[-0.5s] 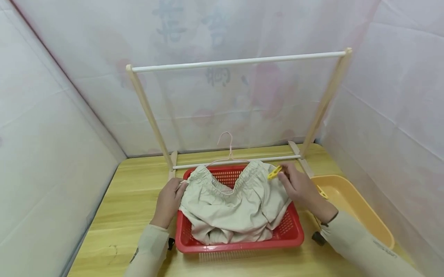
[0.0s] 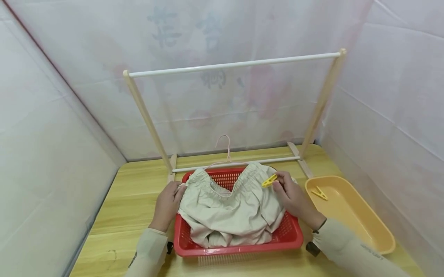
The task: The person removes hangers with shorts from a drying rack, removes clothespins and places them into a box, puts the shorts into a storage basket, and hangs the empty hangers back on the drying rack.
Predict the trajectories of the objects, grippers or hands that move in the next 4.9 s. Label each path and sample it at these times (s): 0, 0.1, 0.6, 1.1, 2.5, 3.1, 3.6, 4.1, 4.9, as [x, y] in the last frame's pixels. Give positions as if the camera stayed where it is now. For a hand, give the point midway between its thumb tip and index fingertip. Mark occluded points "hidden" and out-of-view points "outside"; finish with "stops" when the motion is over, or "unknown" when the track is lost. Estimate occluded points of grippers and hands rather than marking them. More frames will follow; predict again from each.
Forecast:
yellow clothespin: [269, 182] [270, 182] [270, 184] [271, 185] [317, 196] [342, 209] stops
right hand: [281, 180] [282, 180] [283, 183] [283, 183] [327, 195] [337, 188] [283, 173] [281, 181] [283, 181]

